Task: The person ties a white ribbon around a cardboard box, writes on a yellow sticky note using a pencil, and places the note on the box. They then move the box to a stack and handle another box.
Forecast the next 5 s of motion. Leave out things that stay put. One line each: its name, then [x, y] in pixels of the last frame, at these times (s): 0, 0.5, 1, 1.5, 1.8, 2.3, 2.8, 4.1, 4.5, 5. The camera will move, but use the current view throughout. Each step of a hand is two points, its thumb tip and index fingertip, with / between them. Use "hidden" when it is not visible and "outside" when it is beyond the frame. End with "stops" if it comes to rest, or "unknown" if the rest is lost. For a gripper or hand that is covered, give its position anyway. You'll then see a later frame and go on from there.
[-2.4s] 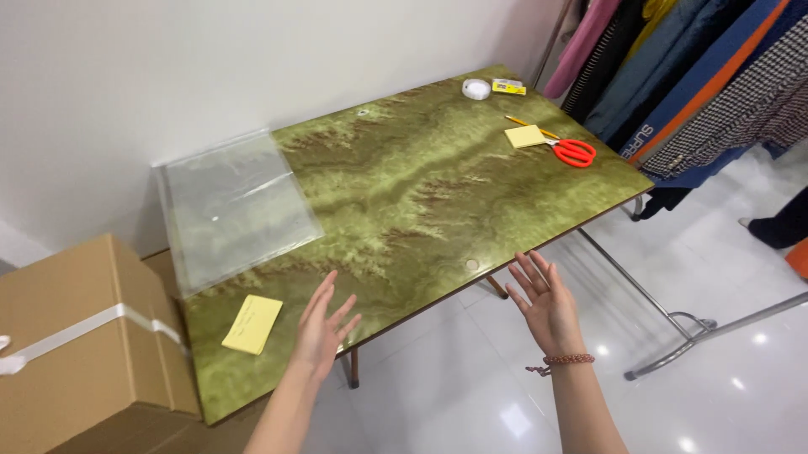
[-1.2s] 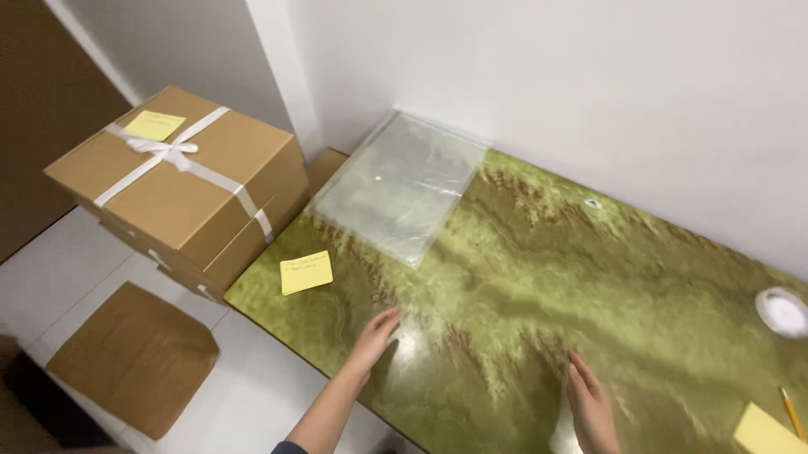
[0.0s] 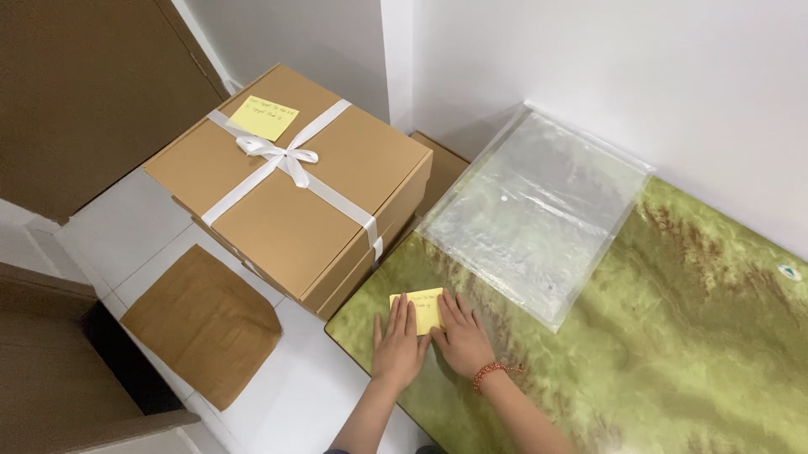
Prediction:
brown cardboard box: [290, 183] [290, 183] [290, 183] [290, 183] [290, 183] [259, 185] [255, 181] outside [700, 443] [739, 413]
white ribbon: [283, 155] [283, 155] [283, 155] [283, 155] [283, 155] [276, 158] [273, 158] outside [703, 427] [743, 400]
yellow sticky note with handwriting: [264, 117] [264, 117] [264, 117] [264, 117] [264, 117] [263, 120] [255, 124] [630, 414] [650, 349] [680, 329]
left hand: [431, 334]/[410, 302] [425, 339]/[401, 303] [399, 406]/[380, 367] [332, 378]/[323, 353] [274, 311]/[274, 291] [147, 194]/[156, 185] [130, 176]/[150, 189] outside/[521, 435] [577, 428]/[551, 383] [666, 419]/[673, 383]
right hand: [433, 329]/[440, 297] [434, 318]/[446, 289] [446, 337]/[467, 291] [449, 344]/[462, 312] [349, 310]/[343, 314] [301, 279]/[304, 278] [308, 280]/[320, 280] outside outside outside

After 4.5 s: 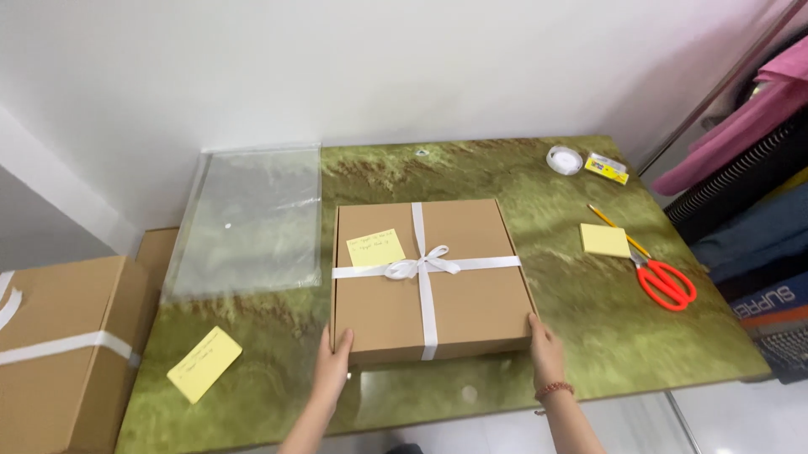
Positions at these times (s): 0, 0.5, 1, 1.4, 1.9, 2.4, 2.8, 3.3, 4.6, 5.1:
brown cardboard box: [429, 275] [439, 247] stops
white ribbon: [422, 265] [432, 235] [434, 234] [432, 233] [424, 233] [420, 235] [433, 237] stops
yellow sticky note with handwriting: [375, 248] [387, 224] [387, 224] [387, 224] [387, 224] [387, 224] [387, 224] [387, 224] [394, 217] [336, 291]
left hand: [350, 331]/[331, 321] [394, 278]/[382, 255] [427, 240]/[423, 245] [405, 252]/[401, 255] [364, 269]/[362, 274] [355, 267]/[354, 270] [361, 262]/[370, 278] [389, 253]/[375, 239] [378, 257]/[369, 244] [306, 293]/[299, 292]
right hand: [533, 317]/[530, 323] [471, 247]/[475, 235] [454, 239]/[461, 239] [459, 236]/[467, 240] [493, 232]/[495, 233] [534, 228]/[521, 223] [538, 218]/[536, 222] [431, 227]/[425, 223] [416, 222]/[417, 224] [366, 277]/[365, 279]

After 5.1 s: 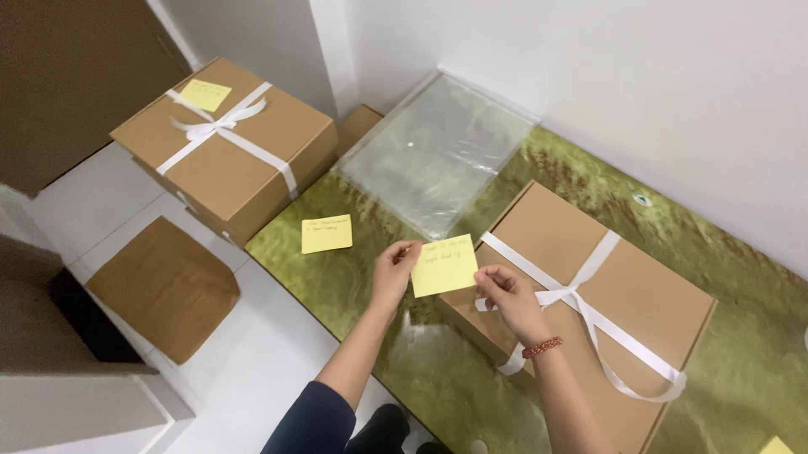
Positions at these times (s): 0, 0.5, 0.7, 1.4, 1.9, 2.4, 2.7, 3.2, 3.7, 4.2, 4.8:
white ribbon: [568, 293] [568, 293] [568, 293] [568, 293] [568, 293] [568, 293] [568, 293] [570, 294] [552, 313] [529, 268] [547, 279]
yellow sticky note with handwriting: [444, 265] [344, 260] [326, 248] [329, 239] stops
left hand: [421, 247]/[418, 240] [318, 247]/[315, 243] [298, 239]/[298, 231] [310, 251]/[315, 227] [310, 253]/[315, 228] [313, 247]/[312, 220] [383, 245]/[388, 221] [561, 295]/[577, 275] [549, 314]/[550, 316] [363, 251]/[360, 236] [485, 259]/[484, 233]
right hand: [477, 276]/[475, 276] [367, 262]/[372, 262] [343, 250]/[350, 254] [352, 240]/[351, 247] [306, 241]/[317, 222] [338, 235]/[351, 215] [398, 245]/[397, 238] [620, 341]/[613, 332] [580, 291]/[561, 273] [602, 248]/[591, 238] [581, 227]/[569, 219]

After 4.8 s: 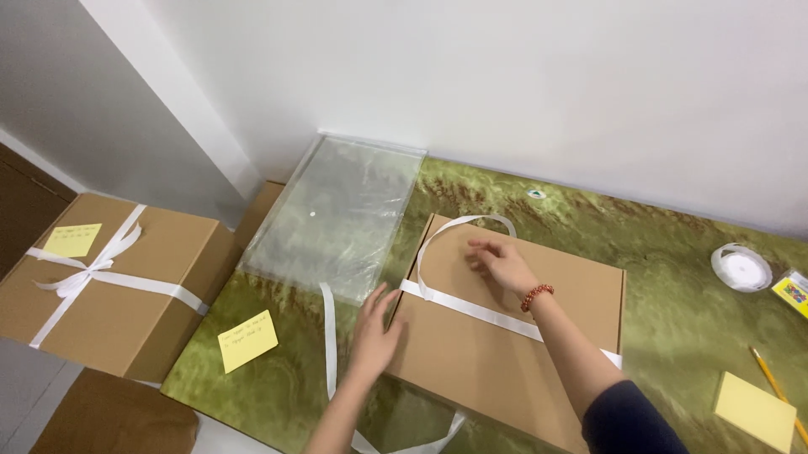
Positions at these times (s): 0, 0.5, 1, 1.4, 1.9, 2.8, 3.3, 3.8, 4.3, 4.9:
brown cardboard box: [508, 323] [508, 323] [495, 322] [500, 324] [500, 324] [499, 315] [488, 324] [489, 318] [491, 325] [496, 322]
white ribbon: [467, 308] [456, 306] [487, 315] [501, 320] [501, 326] [482, 372] [462, 398] [465, 406] [475, 437] outside
left hand: [400, 313]/[393, 286] [414, 312]/[392, 285] [397, 317]/[386, 299] [401, 309]/[396, 293] [396, 303]/[395, 291] [380, 310]/[385, 308] [376, 336]/[369, 321] [378, 348]/[364, 338] [365, 360]/[358, 356] [386, 369]/[371, 357]
right hand: [477, 248]/[467, 242] [448, 213]/[470, 188] [590, 327]/[604, 311] [599, 369]/[603, 357] [599, 377]/[614, 360] [605, 407]/[606, 403] [535, 448]/[601, 418] [540, 445]/[586, 441] outside outside/[616, 451]

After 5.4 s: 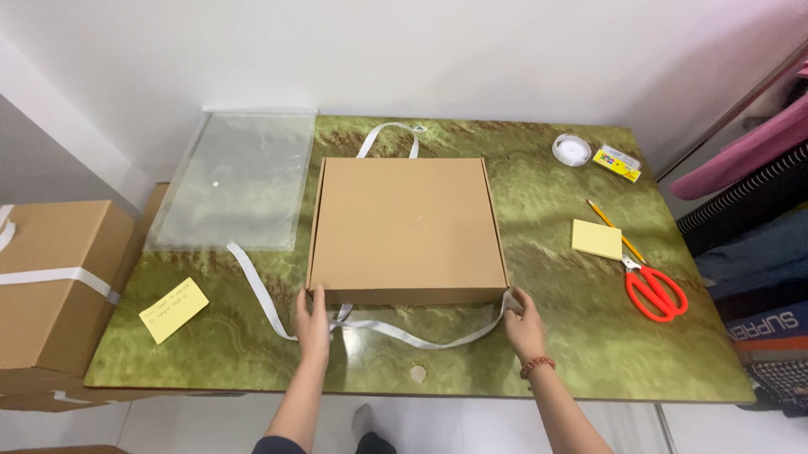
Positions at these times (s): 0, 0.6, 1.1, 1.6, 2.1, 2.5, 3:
left hand: [317, 289]/[304, 287] [315, 281]/[306, 285] [311, 278]/[315, 281] [311, 280]/[316, 281] [310, 313]/[309, 311] [287, 309]/[303, 299] [270, 276]/[285, 267]
right hand: [510, 313]/[513, 290] [512, 277]/[501, 286] [508, 269]/[502, 279] [501, 268]/[504, 277] [516, 286]/[500, 289] [531, 282]/[510, 285] [532, 264]/[512, 273]

